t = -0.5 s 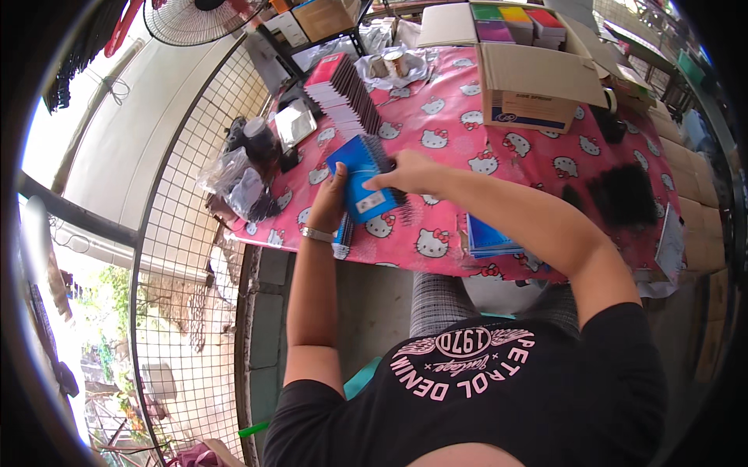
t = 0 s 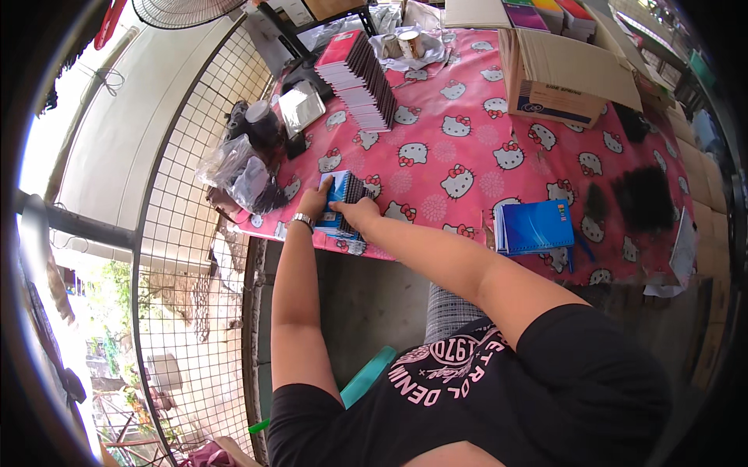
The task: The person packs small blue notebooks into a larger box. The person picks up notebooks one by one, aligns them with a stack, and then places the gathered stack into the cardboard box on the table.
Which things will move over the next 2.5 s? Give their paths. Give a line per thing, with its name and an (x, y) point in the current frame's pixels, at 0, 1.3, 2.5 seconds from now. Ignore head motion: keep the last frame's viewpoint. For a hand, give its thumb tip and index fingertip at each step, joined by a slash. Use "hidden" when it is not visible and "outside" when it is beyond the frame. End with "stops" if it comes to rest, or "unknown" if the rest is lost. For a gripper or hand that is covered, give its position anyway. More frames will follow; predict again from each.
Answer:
left hand: (331, 177)/(324, 192) (341, 238)/(337, 241) (488, 245)/(482, 220)
right hand: (332, 204)/(353, 211) (627, 210)/(634, 204) (628, 206)/(628, 188)

